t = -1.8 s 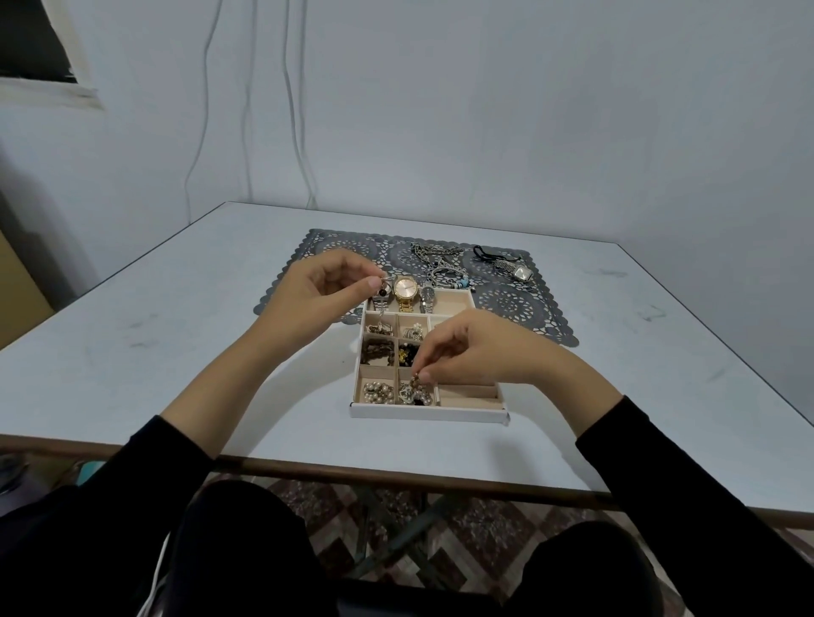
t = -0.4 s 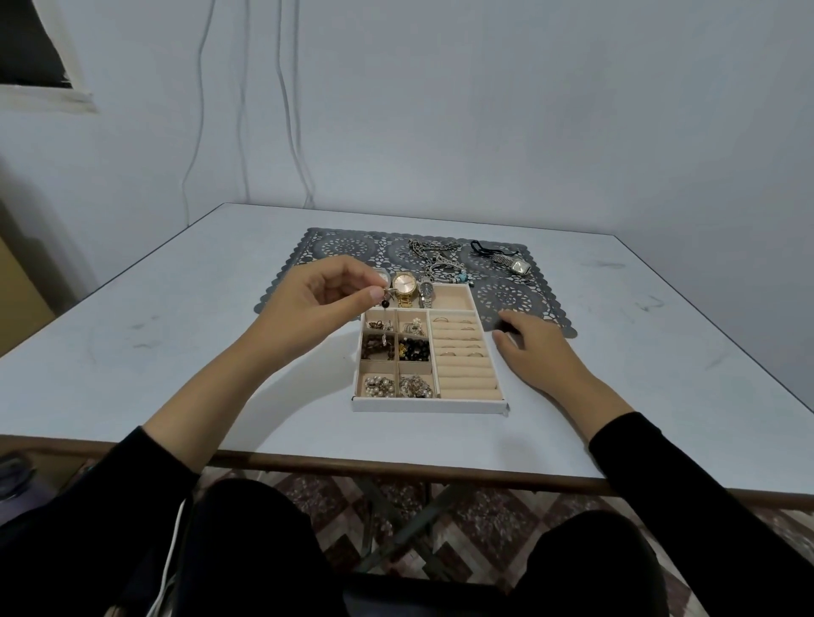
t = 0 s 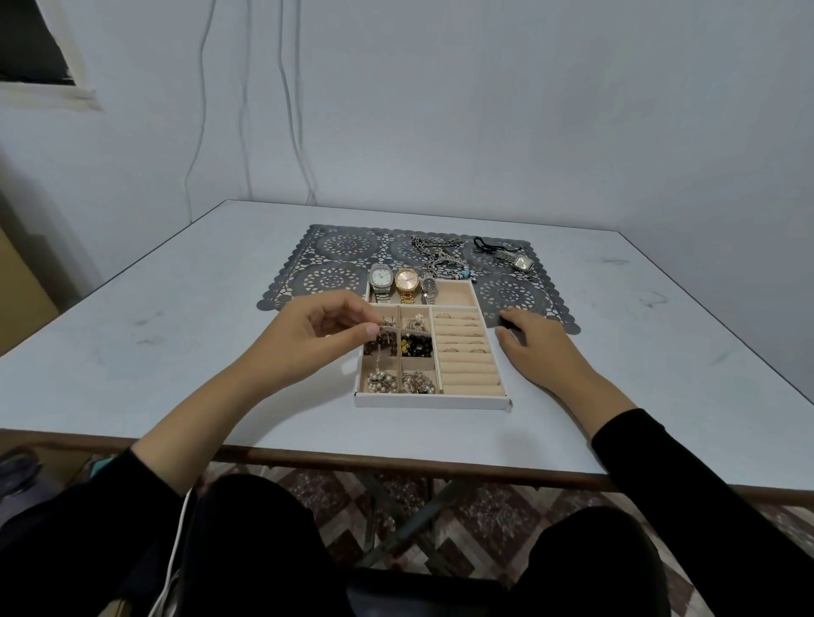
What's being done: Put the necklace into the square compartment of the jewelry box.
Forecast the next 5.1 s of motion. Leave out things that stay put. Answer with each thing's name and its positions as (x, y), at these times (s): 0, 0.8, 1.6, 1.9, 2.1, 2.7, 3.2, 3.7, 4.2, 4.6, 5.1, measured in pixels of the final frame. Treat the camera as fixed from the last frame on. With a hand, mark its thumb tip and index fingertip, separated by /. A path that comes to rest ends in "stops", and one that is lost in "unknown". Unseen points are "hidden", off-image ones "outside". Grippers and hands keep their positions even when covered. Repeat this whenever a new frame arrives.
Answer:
silver bangle with turquoise charm: (452, 268) (452, 268) (452, 268) (452, 268) (452, 268) (448, 269) (463, 262) (464, 261) (467, 248) (471, 245) (476, 227)
pearl jewelry piece with black bead: (380, 352) (383, 378) stops
left hand: (375, 331)/(379, 324) (382, 370)/(394, 359) (368, 305)/(380, 298) (353, 261)/(362, 253) (367, 273)/(375, 264) (411, 259)/(417, 243) (415, 252)/(426, 244) (435, 253)/(444, 251) (441, 249)/(442, 250) (434, 252)/(434, 252) (436, 233)/(437, 235)
right hand: (502, 328)/(501, 322) (502, 328)/(501, 317) (502, 306)/(503, 295) (485, 282)/(485, 271) (468, 271)/(469, 261) (450, 256)/(446, 253) (469, 248)/(466, 250) (472, 250)/(468, 250) (477, 235)/(469, 232) (482, 233)/(476, 229) (491, 219)/(487, 214)

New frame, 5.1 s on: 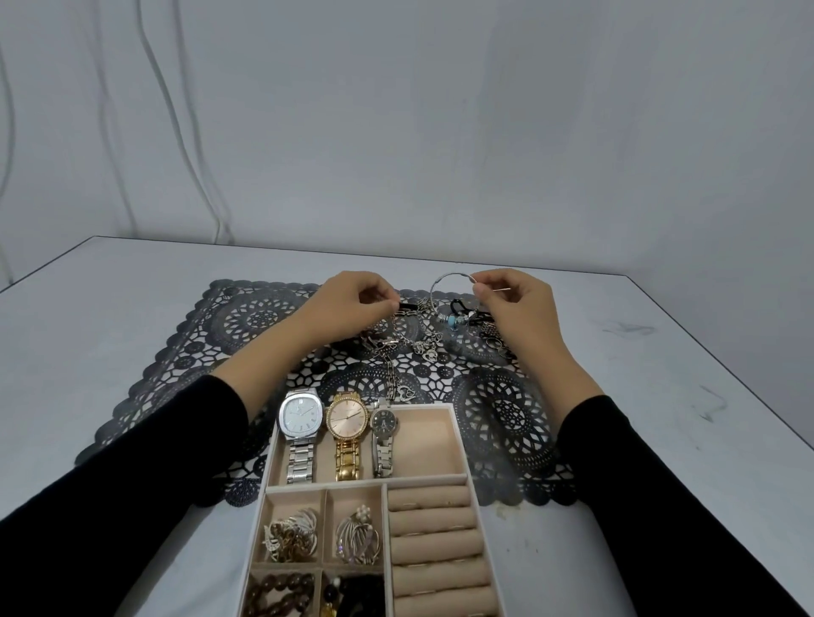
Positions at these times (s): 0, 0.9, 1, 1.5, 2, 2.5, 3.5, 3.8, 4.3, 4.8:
silver bangle with turquoise charm: (455, 299) (473, 264) (475, 263) (475, 282) (472, 333) (441, 423) (420, 438) stops
silver chain with black bar: (402, 323) (390, 280) (387, 276) (350, 307) (300, 331) (284, 358) (302, 386) (299, 386) (306, 404) (320, 509)
left hand: (397, 304)/(398, 306) (380, 244)/(382, 241) (376, 237)/(378, 234) (332, 248)/(333, 240) (260, 248)/(263, 232) (231, 271)/(231, 253) (256, 310)/(266, 287) (255, 318)/(267, 293) (264, 332)/(270, 310) (280, 445)/(283, 436)
right hand: (477, 284)/(472, 277) (504, 258)/(507, 245) (506, 258)/(509, 243) (517, 278)/(520, 258) (522, 329)/(523, 302) (483, 410)/(485, 384) (438, 415)/(430, 406) (436, 419)/(425, 415) (466, 421)/(464, 389) (508, 484)/(502, 455)

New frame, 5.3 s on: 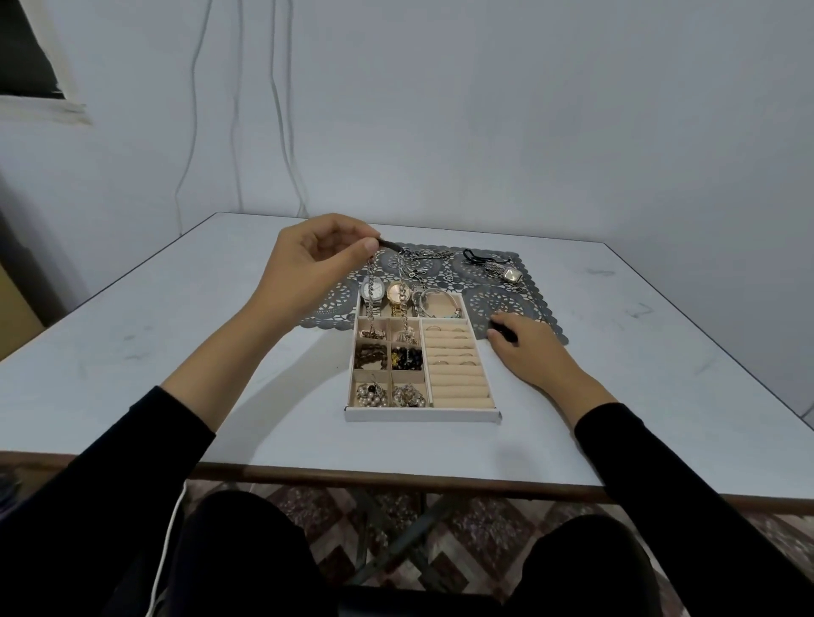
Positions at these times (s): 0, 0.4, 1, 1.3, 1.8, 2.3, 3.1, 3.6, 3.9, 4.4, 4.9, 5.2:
silver chain with black bar: (389, 277) (392, 263) (403, 276) (410, 283) (401, 308) (409, 329) (408, 337) stops
left hand: (374, 245)/(376, 237) (380, 230)/(382, 220) (390, 251)/(392, 241) (397, 257)/(399, 247) (386, 281)/(391, 272) (401, 314)/(406, 307) (397, 335)/(405, 325) (367, 285)/(374, 280) (360, 280)/(366, 274) (387, 279)/(393, 262) (414, 270)/(424, 254) (418, 272)/(425, 268)
right hand: (491, 330)/(490, 322) (490, 331)/(490, 319) (491, 331)/(490, 319) (491, 331)/(491, 320) (491, 330)/(491, 318) (492, 331)/(492, 318) (492, 331)/(492, 319) (497, 314)/(499, 302) (481, 301)/(483, 289) (450, 276)/(451, 268) (448, 269)/(442, 267) (454, 270)/(447, 268)

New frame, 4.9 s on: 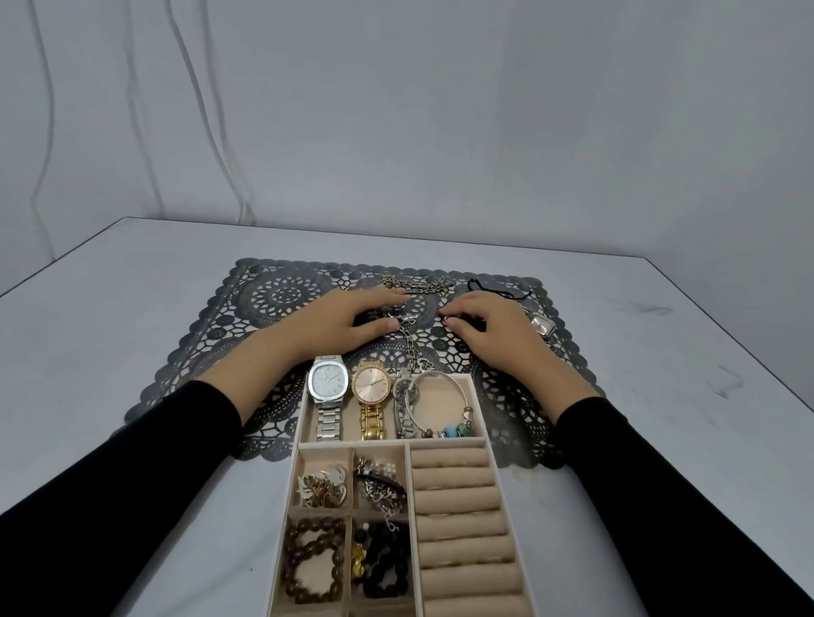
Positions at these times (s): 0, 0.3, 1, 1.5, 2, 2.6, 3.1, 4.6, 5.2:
silver heart earring: (445, 321) (449, 321) (459, 311) (476, 311) (466, 365) (399, 563) outside outside outside
small silver earring: (406, 322) (410, 323) (395, 302) (356, 299) (320, 354) (284, 463) (292, 477) (305, 579) outside
left hand: (397, 323)/(412, 294) (404, 324)/(414, 314) (386, 297)/(394, 292) (354, 298)/(359, 285) (312, 352)/(318, 336) (275, 450)/(282, 436) (280, 466)/(290, 449) (288, 580)/(310, 539) outside
right hand: (448, 318)/(439, 312) (456, 317)/(446, 313) (462, 309)/(459, 308) (479, 309)/(476, 294) (473, 362)/(466, 345) (413, 562)/(394, 532) outside (541, 509)/(538, 456) (538, 511)/(535, 459)

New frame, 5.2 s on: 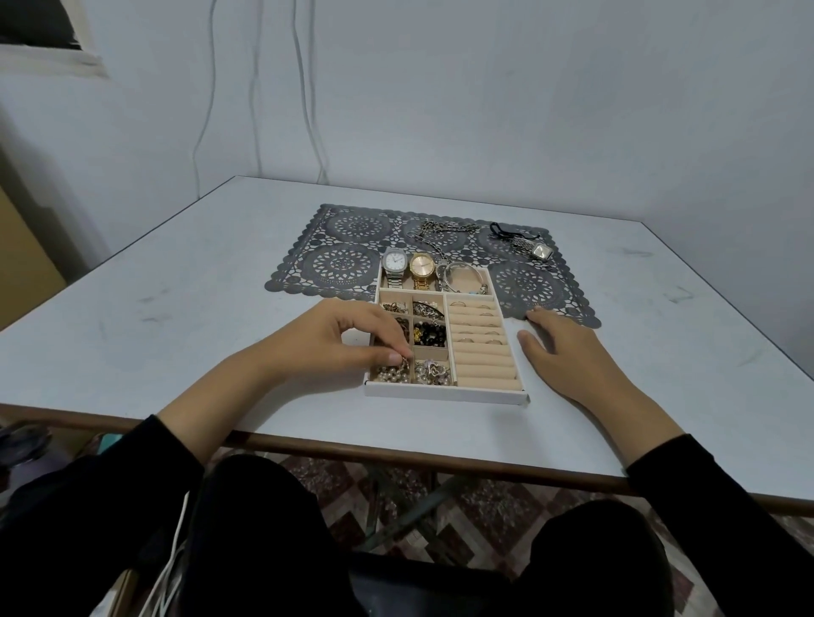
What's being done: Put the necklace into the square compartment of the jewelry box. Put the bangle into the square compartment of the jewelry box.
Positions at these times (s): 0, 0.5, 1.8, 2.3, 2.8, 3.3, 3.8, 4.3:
left hand: (400, 358)/(411, 349) (398, 357)/(413, 345) (406, 242)/(414, 225) (405, 235)/(416, 226) (402, 237)/(407, 229) stops
right hand: (523, 330)/(525, 311) (523, 332)/(526, 312) (479, 244)/(479, 238) (493, 239)/(485, 232) (451, 263)/(447, 249) (464, 256)/(461, 249) (467, 250)/(465, 246) (518, 240)/(512, 241)

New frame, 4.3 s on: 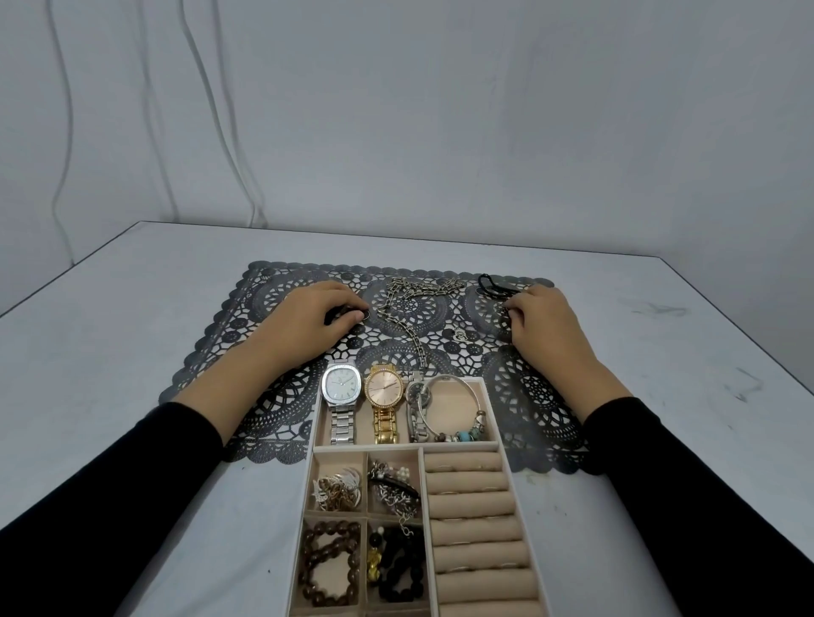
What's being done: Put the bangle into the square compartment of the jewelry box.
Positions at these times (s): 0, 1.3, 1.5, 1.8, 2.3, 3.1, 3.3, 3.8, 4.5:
thin gold ring: (506, 309) (497, 311) (499, 317) (514, 328) (537, 402) (514, 572) (516, 596) (513, 608) (516, 597)
thin silver ring: (365, 318) (356, 312) (344, 309) (318, 314) (377, 418) (431, 482) (439, 491) (442, 505) (447, 505)
left hand: (360, 313)/(367, 306) (353, 312)/(361, 307) (341, 308)/(344, 300) (317, 310)/(310, 304) (368, 421)/(364, 405) (418, 485)/(414, 470) (424, 494)/(420, 476) (430, 509)/(424, 483) (436, 514)/(427, 481)
right hand: (519, 307)/(510, 305) (500, 313)/(495, 309) (505, 314)/(497, 309) (521, 333)/(517, 317) (551, 418)/(549, 386) (538, 587)/(527, 565) (535, 610)/(521, 594) (538, 615)/(514, 610) (533, 612)/(509, 593)

